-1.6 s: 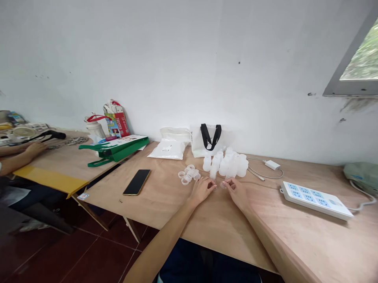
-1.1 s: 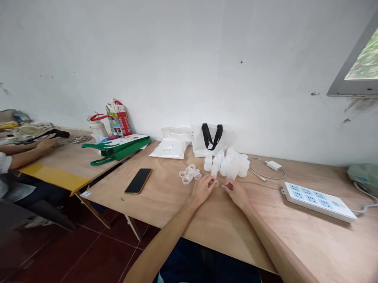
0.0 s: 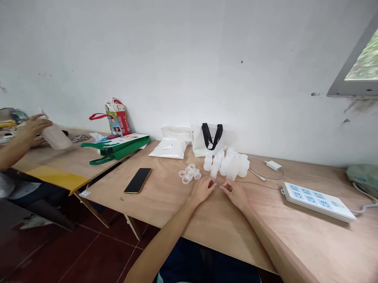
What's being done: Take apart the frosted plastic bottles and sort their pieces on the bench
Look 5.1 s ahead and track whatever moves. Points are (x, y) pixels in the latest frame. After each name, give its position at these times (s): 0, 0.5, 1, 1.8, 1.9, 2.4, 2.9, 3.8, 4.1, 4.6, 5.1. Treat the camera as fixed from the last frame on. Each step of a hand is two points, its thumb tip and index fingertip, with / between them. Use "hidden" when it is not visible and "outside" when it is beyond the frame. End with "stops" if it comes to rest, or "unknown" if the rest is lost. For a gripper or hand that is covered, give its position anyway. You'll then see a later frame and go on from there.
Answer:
clear silicone nipple: (214, 184) (214, 184) (215, 186) (212, 186) (212, 185) (210, 185) (208, 189) hidden hidden hidden hidden
clear silicone nipple: (224, 186) (222, 186) (220, 187) (222, 186) (222, 186) (222, 186) (216, 186) hidden hidden hidden hidden
left hand: (215, 185)/(215, 186) (215, 185)/(215, 186) (216, 185)/(216, 185) (218, 158)/(219, 158) (218, 158)/(219, 158) (214, 186)/(213, 184) (193, 171)/(194, 172) (200, 176)/(204, 172) (194, 175)/(200, 174) (196, 172)/(199, 170) (199, 177)/(203, 175)
right hand: (222, 186)/(224, 189) (221, 184)/(222, 187) (220, 190)/(220, 185) (222, 189)/(220, 183) (222, 189)/(220, 183) (221, 188)/(220, 183) (220, 187)/(219, 189) (211, 195)/(206, 192) (214, 192)/(211, 191) stops

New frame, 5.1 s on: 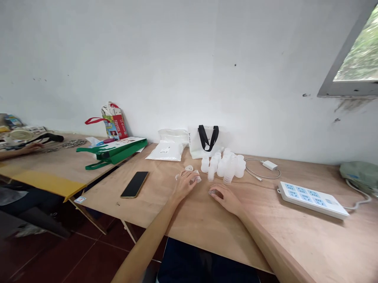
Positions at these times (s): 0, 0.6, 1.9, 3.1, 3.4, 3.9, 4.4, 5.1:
frosted screw ring: (194, 180) (201, 207) (199, 198) stops
frosted plastic bottle: hidden hidden hidden (240, 170) (248, 176) (226, 200) (228, 197) (226, 196)
frosted plastic bottle: hidden hidden hidden (239, 162) (252, 167) (226, 187) (220, 184) (218, 183)
left hand: (196, 179)/(199, 177) (201, 218)/(206, 191) (204, 190)/(205, 184) (198, 175)/(201, 182) (200, 177)/(202, 183) stops
right hand: (213, 194)/(210, 193) (211, 202)/(205, 196) (232, 180)/(229, 172) (242, 161)/(241, 160) (256, 168)/(254, 166) (234, 188)/(230, 187) (229, 186)/(225, 184) (226, 185)/(221, 182)

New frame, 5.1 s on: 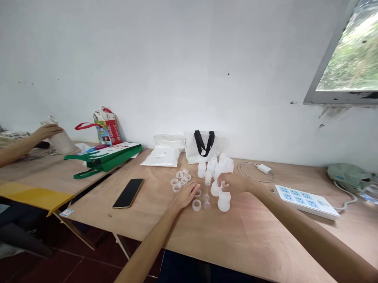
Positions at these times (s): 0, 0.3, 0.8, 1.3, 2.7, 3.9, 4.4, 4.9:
clear dome cap: hidden hidden hidden hidden (234, 193) (230, 208) stops
right hand: (224, 191)/(219, 187) (225, 193)/(220, 189) (223, 196)/(219, 190) (229, 165)/(227, 160) (233, 196)/(233, 185) (234, 213)/(232, 200) (233, 205)/(230, 200) (237, 185)/(235, 189)

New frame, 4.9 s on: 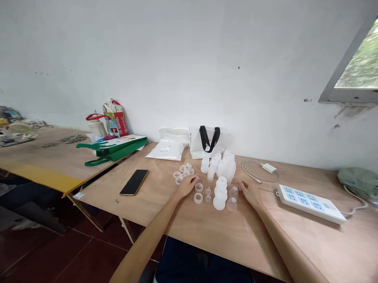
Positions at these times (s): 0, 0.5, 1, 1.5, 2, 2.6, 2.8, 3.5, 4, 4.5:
clear silicone nipple: (208, 198) (208, 198) (208, 198) (208, 198) (208, 198) (207, 197) (207, 197) (207, 207) (210, 212) (209, 213)
frosted screw ring: (198, 198) (198, 198) (198, 198) (198, 198) (198, 198) (199, 197) (199, 199) (199, 206) (197, 205) (206, 213)
left hand: (198, 177)/(200, 183) (199, 175)/(201, 180) (201, 176)/(201, 183) (205, 184)/(204, 184) (205, 185)/(202, 183) (211, 201)/(208, 196) (210, 200)/(208, 197) (212, 207)/(209, 209) (206, 190)/(201, 202) (214, 198)/(205, 205)
right hand: (239, 182)/(237, 185) (240, 185)/(236, 185) (240, 182)/(238, 187) (238, 183)/(237, 187) (239, 183)/(236, 185) (239, 183)/(236, 184) (240, 181)/(237, 183) (208, 212)/(208, 211) (214, 211)/(210, 212) (211, 211)/(211, 215)

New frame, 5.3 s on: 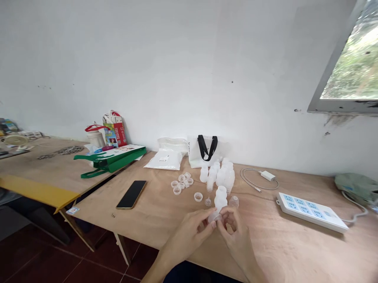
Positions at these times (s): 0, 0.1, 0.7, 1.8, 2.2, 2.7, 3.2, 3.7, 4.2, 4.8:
clear silicone nipple: (214, 216) (216, 218) (219, 222) (214, 222) (213, 223) (215, 222) (201, 208) (200, 211) (199, 214) (216, 214)
frosted screw ring: (214, 218) (216, 220) (219, 223) (214, 222) (213, 222) (215, 221) (201, 209) (200, 211) (199, 214) (216, 216)
clear dome cap: (234, 215) (234, 215) (234, 215) (234, 215) (234, 215) (234, 215) (234, 215) (234, 215) (233, 215) (219, 213)
left hand: (217, 223)/(223, 217) (217, 225)/(225, 223) (214, 236)/(223, 231) (213, 221)/(217, 226) (212, 218)/(216, 223) (216, 219)/(220, 223) (196, 213)/(201, 208) (199, 219)/(206, 218) (199, 217)/(203, 210) (220, 223)/(220, 200)

